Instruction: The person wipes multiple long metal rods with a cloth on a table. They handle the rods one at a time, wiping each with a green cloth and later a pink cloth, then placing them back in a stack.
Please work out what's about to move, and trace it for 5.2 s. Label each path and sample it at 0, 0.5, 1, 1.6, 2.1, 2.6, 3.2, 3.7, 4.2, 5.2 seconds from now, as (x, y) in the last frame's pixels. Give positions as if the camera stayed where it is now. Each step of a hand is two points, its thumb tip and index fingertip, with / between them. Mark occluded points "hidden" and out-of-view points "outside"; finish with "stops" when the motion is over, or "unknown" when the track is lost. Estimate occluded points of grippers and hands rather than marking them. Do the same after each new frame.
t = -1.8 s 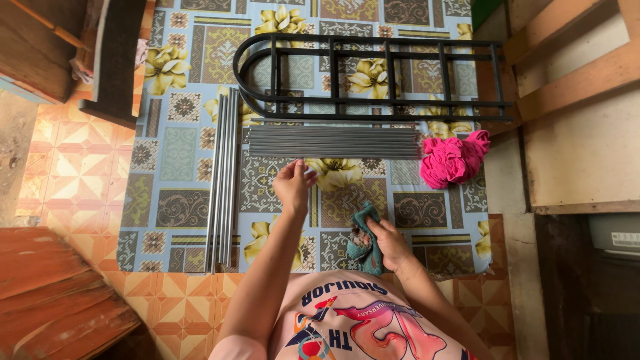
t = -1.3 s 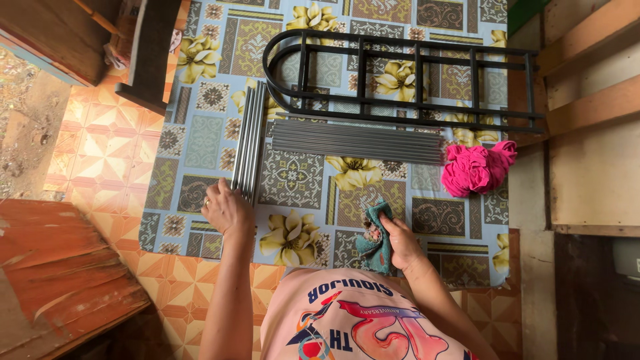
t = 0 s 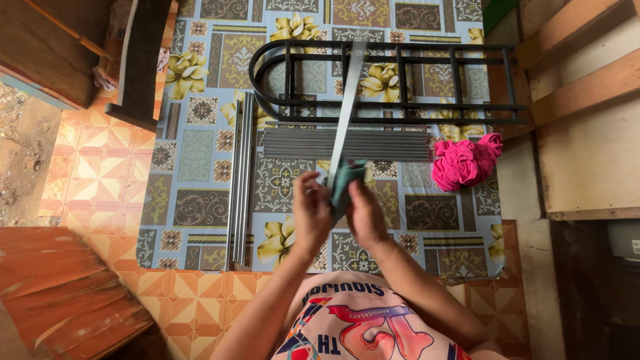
green cloth: (345, 187) (362, 180) (366, 183) (417, 165) (382, 165) (339, 185) (332, 221) (395, 236) (408, 246) (382, 238)
long metal rod: (341, 135) (386, 151) (392, 160) (376, 195) (292, 142) (338, 170) (299, 182) (311, 176) (338, 167) (344, 164)
left hand: (325, 191)/(320, 177) (346, 194)/(338, 184) (348, 201)/(344, 196) (326, 235)/(315, 237) (322, 202)/(325, 203) (310, 176)/(315, 192) (267, 149)/(278, 153) (269, 148)/(280, 151) (304, 162)/(309, 168) (229, 202)/(223, 200)
right hand: (355, 180)/(336, 177) (362, 183)/(353, 184) (383, 167)/(374, 157) (441, 145)/(430, 143) (413, 150)/(382, 136) (338, 184)/(332, 189) (332, 223)/(329, 226) (393, 236)/(384, 240) (410, 228)/(405, 231) (386, 215)/(379, 220)

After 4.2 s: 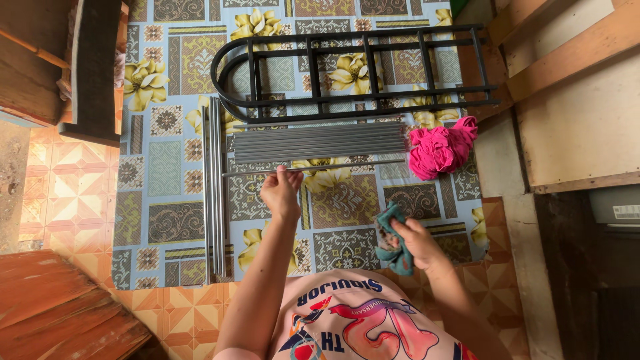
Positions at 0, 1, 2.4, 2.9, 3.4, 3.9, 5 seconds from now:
green cloth: (393, 240) (366, 235) (350, 183) (394, 158) (385, 168) (334, 196) (422, 153)
long metal rod: (206, 193) (205, 197) (357, 180) (357, 205) (327, 150) (349, 153) (280, 202)
left hand: (279, 167)/(285, 172) (206, 216)/(199, 215) (325, 231)/(327, 224) (314, 252)/(318, 246) (307, 217)/(313, 213) (326, 214)/(324, 213) (282, 246)/(288, 236)
right hand: (392, 222)/(388, 225) (367, 212)/(361, 217) (368, 160)/(354, 153) (419, 132)/(406, 130) (415, 153)/(384, 144) (338, 194)/(325, 196) (449, 127)/(421, 125)

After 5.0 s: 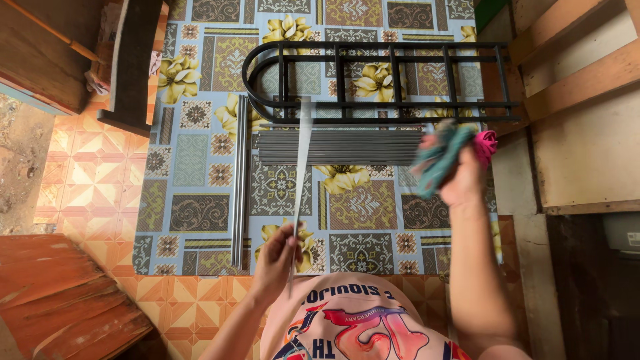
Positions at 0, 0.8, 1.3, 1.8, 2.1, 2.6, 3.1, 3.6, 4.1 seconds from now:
green cloth: (440, 159) (316, 198) (321, 231) (378, 219) (318, 193) (324, 224) (397, 229) (324, 205) (380, 248)
long metal rod: (299, 195) (300, 172) (281, 190) (253, 188) (302, 179) (286, 187) (244, 183) (306, 187) (299, 182)
left hand: (296, 238)/(302, 230) (289, 165)/(296, 161) (248, 153)/(251, 153) (209, 157)/(221, 158) (291, 162)/(297, 166) (253, 154)/(261, 156) (200, 156)/(213, 158) (285, 160)/(292, 164) (259, 151)/(267, 153)
right hand: (469, 135)/(442, 131) (316, 198)/(312, 205) (318, 230)/(317, 240) (376, 211)/(367, 225) (320, 196)/(318, 200) (323, 227)/(330, 233) (391, 222)/(379, 231) (326, 211)/(332, 213) (377, 249)/(373, 252)

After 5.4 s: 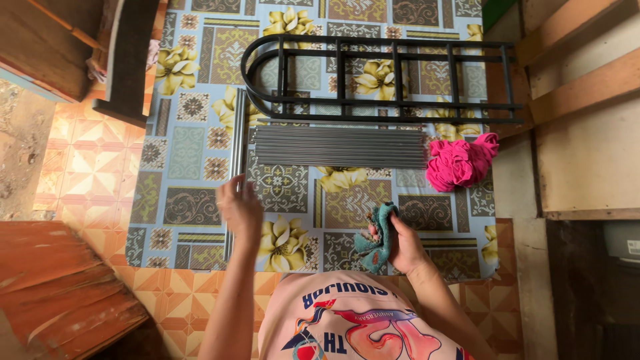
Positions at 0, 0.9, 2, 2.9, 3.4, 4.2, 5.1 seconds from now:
green cloth: (377, 238) (365, 232) (357, 191) (424, 160) (348, 199) (398, 177) (415, 158)
long metal rod: (232, 175) (228, 180) (378, 171) (364, 214) (351, 149) (374, 204) (288, 153)
left hand: (251, 184)/(242, 179) (226, 199)/(223, 198) (335, 228)/(332, 220) (305, 259)/(307, 257) (329, 211)/(332, 198) (325, 248)/(327, 244) (289, 217)/(290, 208)
right hand: (394, 214)/(378, 217) (384, 206)/(364, 205) (381, 170)/(364, 169) (458, 146)/(445, 139) (361, 186)/(347, 182) (423, 161)/(410, 158) (443, 145)/(421, 133)

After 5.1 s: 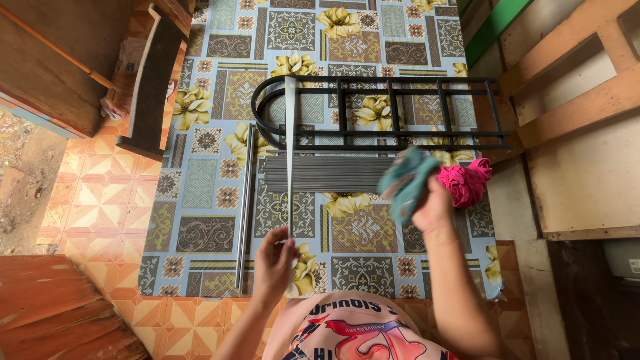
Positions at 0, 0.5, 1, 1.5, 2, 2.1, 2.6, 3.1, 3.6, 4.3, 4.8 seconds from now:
green cloth: (408, 182) (345, 204) (324, 231) (354, 264) (415, 249) (412, 252) (398, 260) (379, 259) (369, 255) (344, 212) (373, 210)
long metal rod: (290, 180) (341, 185) (315, 210) (289, 199) (314, 189) (329, 194) (344, 196) stops
long metal rod: hidden hidden hidden hidden hidden hidden (241, 202) (240, 205) (227, 200) (360, 176) (370, 215)
left hand: (292, 242)/(292, 233) (332, 225)/(334, 224) (295, 181)/(304, 185) (257, 169)/(265, 170) (277, 182)/(284, 185) (292, 189)/(297, 194) (315, 195)/(319, 197) (243, 232)/(227, 224) (232, 224)/(228, 225) (331, 231)/(326, 228) (327, 262)/(330, 260)
right hand: (433, 169)/(412, 159) (346, 200)/(336, 202) (320, 221)/(318, 231) (348, 256)/(337, 258) (429, 224)/(420, 225) (427, 230)/(417, 232) (409, 238)/(399, 238) (393, 234)/(378, 233) (386, 231)/(368, 229) (343, 212)/(335, 211) (391, 189)/(380, 187)

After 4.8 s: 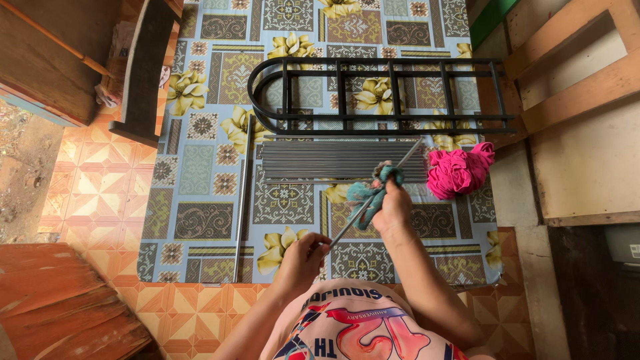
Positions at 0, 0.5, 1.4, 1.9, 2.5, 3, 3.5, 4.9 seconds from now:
green cloth: (373, 195) (390, 184) (339, 214) (348, 205) (395, 187) (429, 176) (335, 196) (336, 247)
long metal rod: (370, 200) (361, 217) (333, 152) (365, 168) (362, 220) (322, 242) (339, 149) (277, 195)
left hand: (327, 247)/(329, 245) (309, 267)/(313, 269) (320, 218)/(321, 203) (334, 220)/(326, 214) (310, 263)/(312, 263) (284, 269)/(290, 274) (338, 230)/(337, 222) (239, 160)/(249, 162)
right hand: (392, 173)/(380, 172) (411, 164)/(402, 162) (347, 202)/(330, 201) (352, 195)/(340, 195) (413, 167)/(406, 163) (451, 161)/(444, 156) (339, 186)/(324, 183) (331, 246)/(339, 257)

